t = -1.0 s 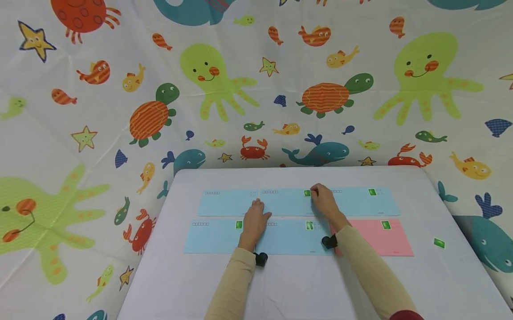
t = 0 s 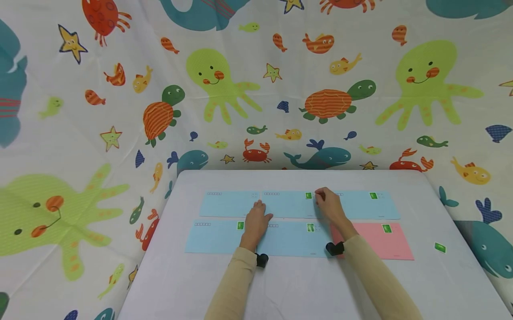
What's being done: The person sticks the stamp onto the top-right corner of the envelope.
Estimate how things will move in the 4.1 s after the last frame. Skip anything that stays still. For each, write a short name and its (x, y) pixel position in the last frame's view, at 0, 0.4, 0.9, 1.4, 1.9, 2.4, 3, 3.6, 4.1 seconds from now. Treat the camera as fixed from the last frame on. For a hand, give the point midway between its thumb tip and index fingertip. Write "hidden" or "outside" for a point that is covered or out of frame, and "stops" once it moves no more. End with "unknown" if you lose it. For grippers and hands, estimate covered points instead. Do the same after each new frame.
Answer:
right hand: (312, 194) (314, 194) (322, 194) (331, 197) (344, 200) (356, 205) (371, 211) (391, 214) (410, 219)

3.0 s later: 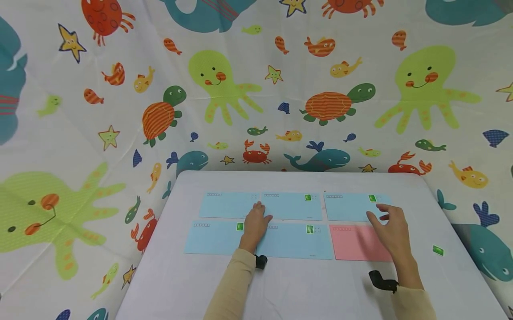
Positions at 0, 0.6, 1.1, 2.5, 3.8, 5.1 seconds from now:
right hand: (371, 211) (390, 215) (408, 220) (442, 234) (441, 246) (439, 246)

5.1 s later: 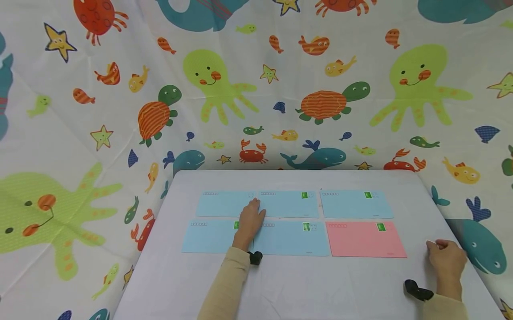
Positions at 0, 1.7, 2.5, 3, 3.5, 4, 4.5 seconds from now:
green postage stamp: hidden hidden hidden (433, 245) (437, 247) (435, 244) (427, 229)
left hand: (257, 206) (215, 209) (197, 212) stops
right hand: (434, 245) (434, 248) (433, 248) (433, 248) (437, 247) (438, 246) (424, 236)

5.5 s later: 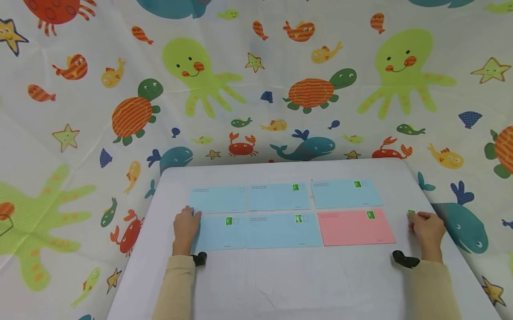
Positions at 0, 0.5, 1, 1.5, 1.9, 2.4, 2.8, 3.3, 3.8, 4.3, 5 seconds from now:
green postage stamp: (411, 212) (410, 213) (408, 211) (404, 205) (397, 202) (383, 195) (371, 191) (347, 185) (325, 179) (304, 178) (286, 177)
right hand: (416, 214) (413, 215) (414, 212) (406, 204) (396, 201) (385, 194) (374, 191) (348, 185) (325, 179) (305, 176) (286, 176)

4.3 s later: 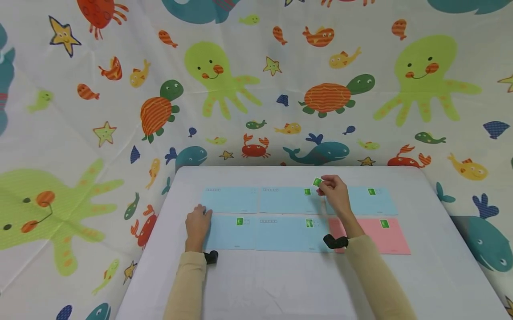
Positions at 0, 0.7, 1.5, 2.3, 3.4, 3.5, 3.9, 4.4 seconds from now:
green postage stamp: (317, 181) (299, 180) (273, 182) (252, 190) (248, 189) stops
right hand: (318, 180) (299, 179) (272, 181) (250, 190) (245, 190) stops

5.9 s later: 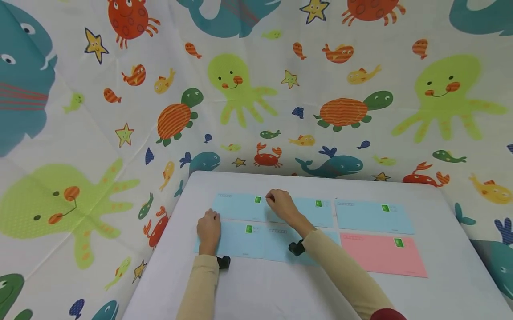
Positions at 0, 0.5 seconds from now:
right hand: (262, 200) (264, 213)

